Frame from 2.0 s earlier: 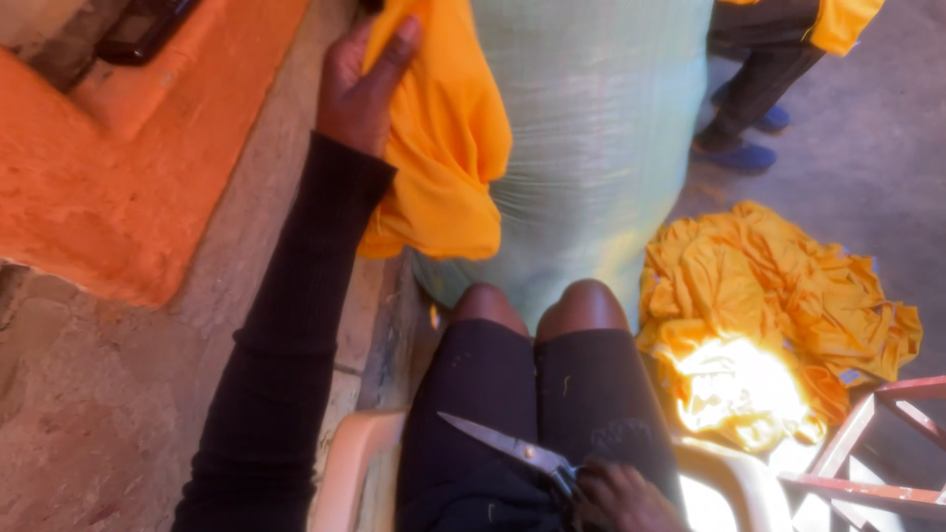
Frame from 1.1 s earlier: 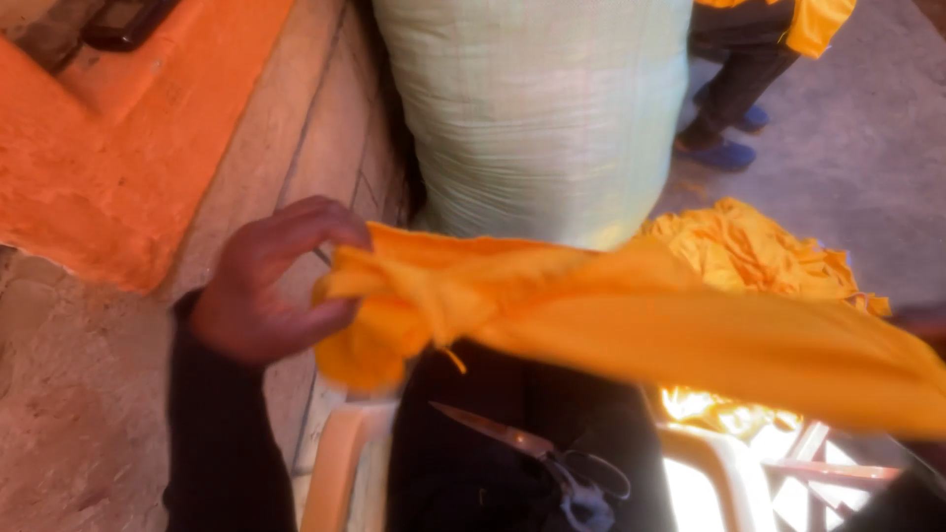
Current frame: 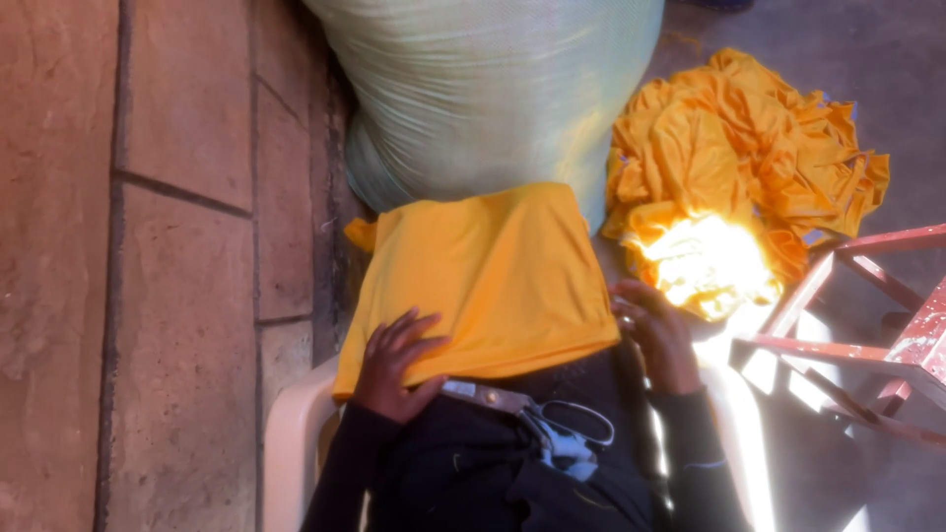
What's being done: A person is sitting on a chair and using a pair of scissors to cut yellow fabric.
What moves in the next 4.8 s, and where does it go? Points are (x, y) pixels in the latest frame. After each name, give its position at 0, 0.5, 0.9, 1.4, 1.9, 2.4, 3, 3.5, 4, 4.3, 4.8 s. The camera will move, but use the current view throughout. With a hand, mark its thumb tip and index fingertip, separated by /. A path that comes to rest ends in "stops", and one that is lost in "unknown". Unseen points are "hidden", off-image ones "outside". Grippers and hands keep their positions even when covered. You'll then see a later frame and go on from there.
yellow shirt: (480, 288) (485, 288) (468, 334) (442, 291) (441, 303) (431, 304) (450, 337) (436, 219) (543, 234) (501, 281) (461, 268)
large scissors with blue-wrapped handle: (510, 402) (510, 402) (510, 402) (510, 402) (510, 402) (510, 402) (550, 410) (598, 399) (741, 294) (669, 276) (584, 251)
left hand: (447, 381)/(450, 344) (307, 386)/(316, 354) (279, 443)/(294, 429) (510, 283)/(520, 250) (432, 403)/(451, 358) (553, 266)/(559, 254) (536, 269)/(553, 220) outside (323, 2)/outside (377, 188)/(343, 121) (316, 346)/(322, 353)
right hand: (628, 310)/(623, 284) (647, 352)/(642, 323) (619, 466)/(588, 462) (563, 343)/(552, 314) (576, 260)/(580, 250) (595, 302)/(606, 286) (545, 425)/(559, 419) (598, 458)/(615, 435) (676, 436)/(684, 413) (602, 396)/(611, 368) (621, 326)/(620, 264)

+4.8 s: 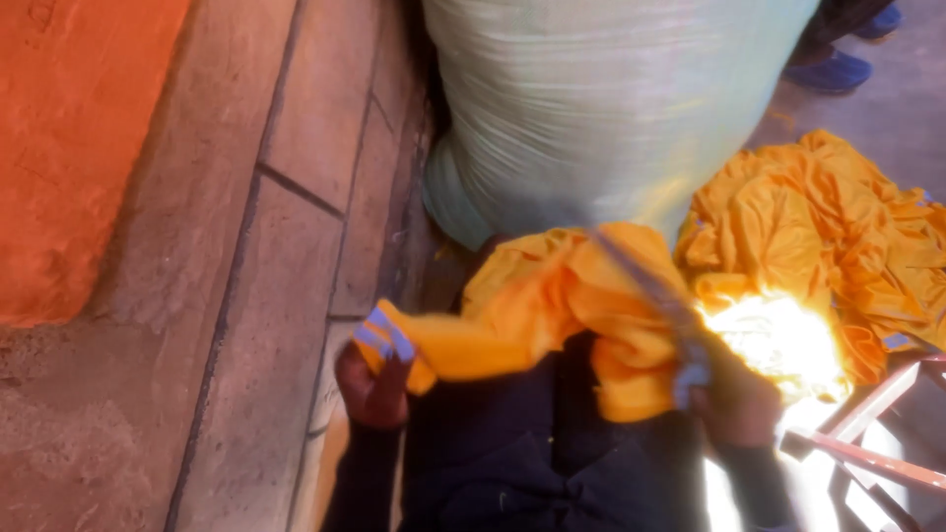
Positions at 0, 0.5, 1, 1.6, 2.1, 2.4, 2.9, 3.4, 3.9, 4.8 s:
yellow shirt: (562, 303) (578, 308) (592, 316) (588, 378) (598, 285) (592, 295) stops
large scissors with blue-wrapped handle: (673, 310) (611, 327) (581, 337) (689, 274) (550, 276) (539, 302) (559, 385) (564, 393) (545, 382) (572, 397)
left hand: (404, 341)/(404, 348) (478, 369)/(469, 335) (440, 353)/(445, 335) (401, 380)/(440, 354) (471, 317)/(465, 287) (441, 308)/(458, 303) (462, 317)/(463, 293) (475, 336)/(461, 294) (481, 341)/(468, 305) (470, 330)/(476, 313)
right hand: (694, 399)/(710, 335) (568, 414)/(583, 400) (532, 410)/(559, 372) (677, 376)/(692, 336) (567, 363)/(547, 345) (558, 376)/(538, 368) (560, 490)/(599, 449) (563, 499)/(602, 431) (540, 488)/(588, 432) (574, 490)/(616, 458)

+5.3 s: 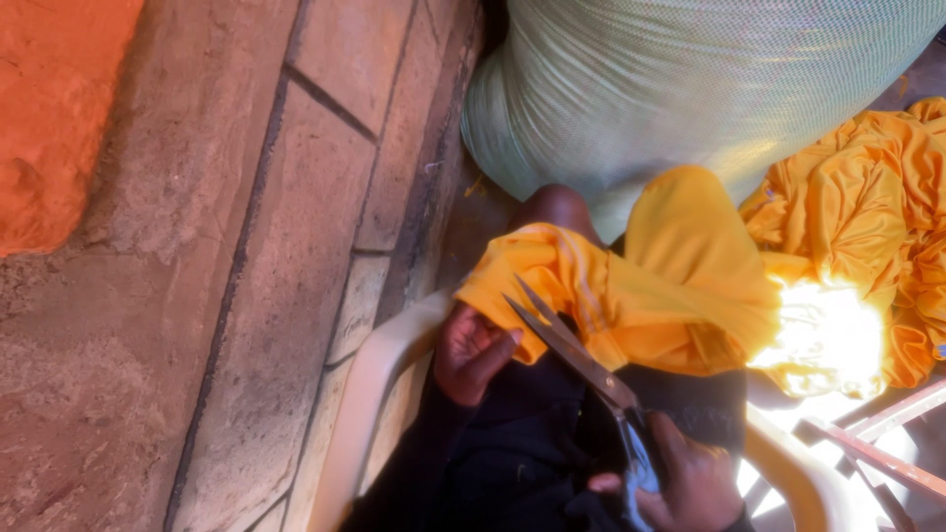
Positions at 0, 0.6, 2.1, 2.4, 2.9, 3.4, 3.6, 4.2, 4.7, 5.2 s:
left hand: (517, 334)/(509, 290) (504, 332)/(497, 286) (520, 339)/(508, 299) (517, 336)/(506, 292) (526, 344)/(521, 307) (528, 346)/(530, 308) (510, 329)/(517, 305) (525, 352)/(527, 309) (525, 356)/(535, 320) (516, 331)/(526, 307)
right hand: (596, 490)/(646, 444) (602, 505)/(641, 436) (611, 473)/(646, 434) (605, 499)/(646, 436) (594, 485)/(634, 411) (614, 480)/(641, 433) (620, 482)/(652, 431) (602, 479)/(648, 418) (612, 482)/(645, 436) (620, 483)/(661, 436)

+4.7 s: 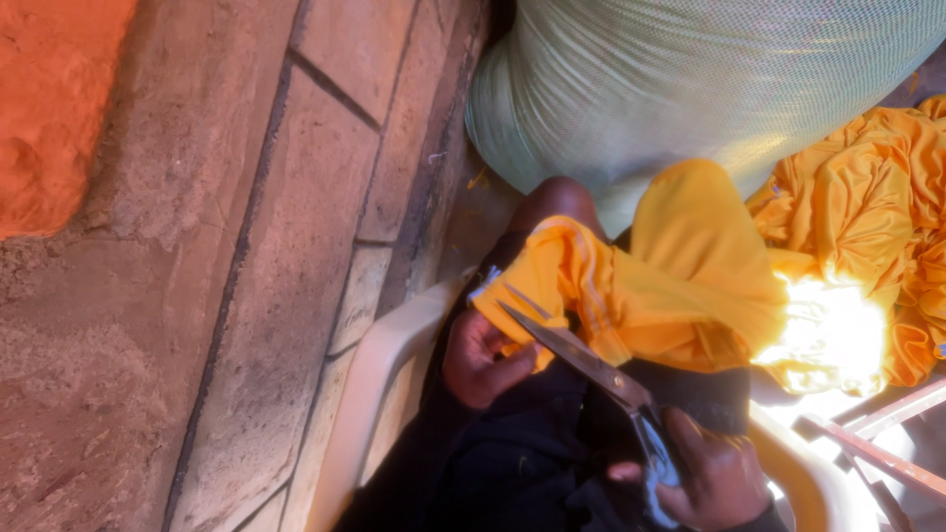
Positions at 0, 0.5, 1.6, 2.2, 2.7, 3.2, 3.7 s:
large scissors with blue-wrapped handle: (615, 383) (626, 385) (612, 379) (622, 382) (633, 392) (622, 385) (632, 390)
left hand: (534, 348)/(544, 312) (526, 323)/(536, 299) (539, 347)/(547, 310) (547, 351)/(555, 320) (539, 336)/(544, 317) (541, 336)/(543, 322) (532, 331)/(539, 320)
right hand: (619, 476)/(653, 430) (626, 477)/(668, 430) (611, 483)/(651, 422) (627, 473)/(660, 428) (630, 493)/(677, 432) (625, 489)/(663, 419) (641, 478)/(664, 425)

